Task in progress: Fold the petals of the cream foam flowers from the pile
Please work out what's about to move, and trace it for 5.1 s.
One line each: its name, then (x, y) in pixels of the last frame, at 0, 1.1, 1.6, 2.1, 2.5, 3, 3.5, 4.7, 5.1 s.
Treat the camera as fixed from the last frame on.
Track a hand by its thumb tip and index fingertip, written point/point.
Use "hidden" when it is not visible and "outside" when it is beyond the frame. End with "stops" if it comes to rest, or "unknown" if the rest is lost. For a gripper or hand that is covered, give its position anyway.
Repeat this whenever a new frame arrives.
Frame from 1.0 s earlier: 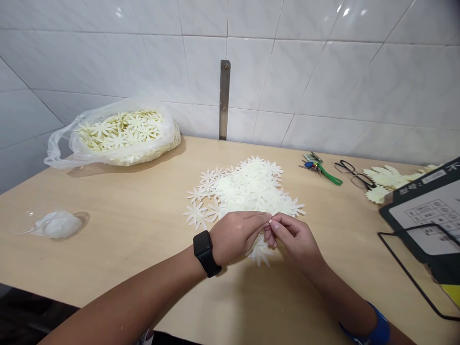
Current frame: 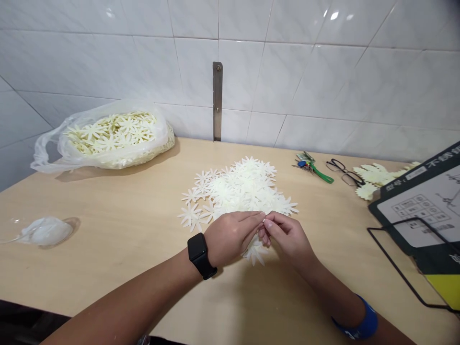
stack of cream foam flowers: (262, 222) (264, 224) (266, 224) (266, 225) (266, 225) (262, 223) (254, 211) (258, 205) (261, 219)
left hand: (261, 228)/(269, 223) (261, 227)/(273, 221) (262, 228)/(273, 221) (261, 227)/(276, 221) (261, 228)/(274, 222) (262, 220)/(268, 222) (242, 193)/(235, 191) (233, 188)/(235, 192) (258, 218)/(267, 218)

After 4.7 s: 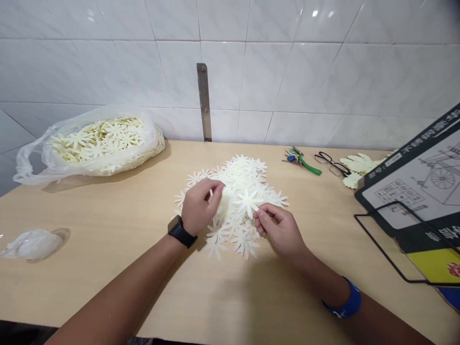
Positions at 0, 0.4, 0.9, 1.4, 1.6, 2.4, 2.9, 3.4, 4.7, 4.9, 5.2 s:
stack of cream foam flowers: (248, 201) (251, 214) (251, 217) (251, 218) (251, 218) (249, 219) (250, 223) (252, 230) stops
left hand: (222, 187)/(225, 190) (248, 214)/(256, 212) (249, 215)/(257, 215) (249, 216)/(255, 216) (249, 215)/(255, 217) (248, 212)/(250, 213) (250, 217)/(254, 218) (254, 222)/(258, 226) stops
right hand: (257, 211)/(256, 221) (253, 214)/(251, 225) (254, 215)/(253, 230) (254, 216)/(252, 229) (253, 216)/(251, 228) (253, 218)/(251, 228) (254, 221)/(255, 233) (255, 223)/(258, 236) stops

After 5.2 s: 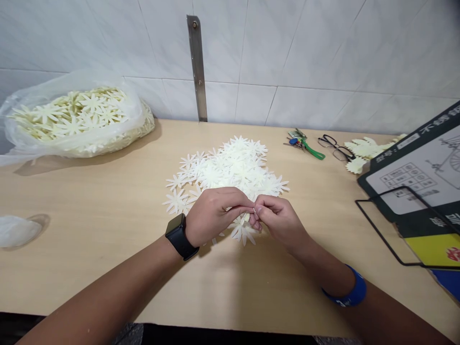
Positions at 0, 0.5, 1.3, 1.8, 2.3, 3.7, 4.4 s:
stack of cream foam flowers: (249, 216) (247, 218) (246, 215) (245, 216) (244, 216) (246, 211) (244, 197)
left hand: (253, 208)/(256, 211) (252, 208)/(254, 213) (251, 207)/(253, 211) (250, 207)/(253, 213) (250, 209)/(251, 213) (246, 207)/(249, 210) (240, 193)/(239, 196)

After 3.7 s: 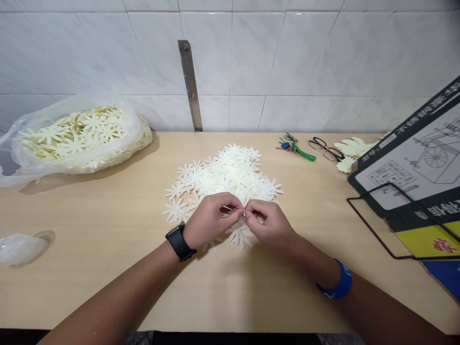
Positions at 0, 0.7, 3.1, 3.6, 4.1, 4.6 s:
stack of cream foam flowers: (241, 216) (239, 202) hidden (257, 205) (256, 208) (251, 203)
left hand: (241, 212)/(245, 215) (235, 200)/(234, 202) (257, 172)/(278, 169) (253, 210)/(256, 196) (255, 216)/(258, 210) (230, 187)/(226, 187)
right hand: (246, 215)/(252, 224) (246, 213)/(248, 220) (264, 205)/(266, 217) (262, 210)/(263, 221) (259, 218)/(259, 228) (262, 213)/(262, 222)

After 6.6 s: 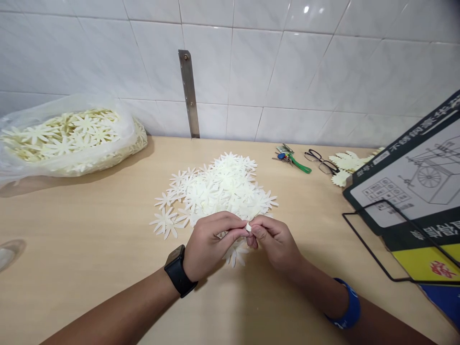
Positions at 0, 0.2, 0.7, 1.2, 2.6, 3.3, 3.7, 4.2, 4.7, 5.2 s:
stack of cream foam flowers: (248, 228) (247, 226) (249, 209) (246, 208) (244, 213) (248, 205) (247, 207) (246, 217) (249, 226) (247, 226)
left hand: (245, 230)/(252, 229) (245, 227)/(251, 231) (207, 187)/(203, 191) (200, 188)/(202, 183) (229, 204)/(228, 208) (192, 182)/(190, 167) (225, 210)/(224, 191) (240, 225)/(247, 215) (247, 229)/(253, 225) (247, 230)/(252, 225)
right hand: (252, 224)/(251, 242) (251, 225)/(251, 241) (259, 217)/(262, 231) (257, 215)/(259, 231) (254, 219)/(255, 234) (259, 215)/(260, 230) (257, 215)/(259, 231) (254, 218)/(253, 234) (253, 224)/(251, 241) (252, 223)/(251, 242)

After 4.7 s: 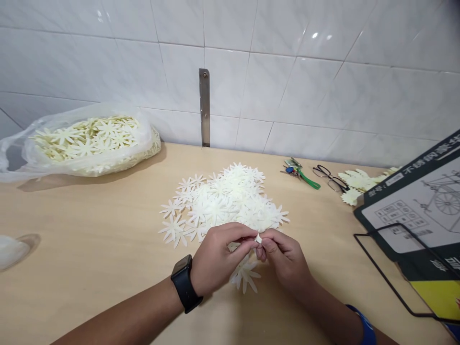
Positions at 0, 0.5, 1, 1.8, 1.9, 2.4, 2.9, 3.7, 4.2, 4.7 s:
stack of cream foam flowers: (258, 239) (256, 238) (257, 238) (257, 221) (257, 223) (257, 222) (258, 237) stops
left hand: (257, 242)/(262, 238) (257, 243)/(261, 238) (257, 244)/(260, 238) (219, 198)/(214, 195) (221, 199)/(217, 198) (198, 190)/(194, 179) (259, 242)/(262, 239) stops
right hand: (262, 237)/(260, 254) (261, 236)/(260, 255) (261, 236)/(258, 254) (269, 230)/(270, 247) (268, 231)/(269, 248) (268, 230)/(268, 247) (263, 233)/(261, 250) stops

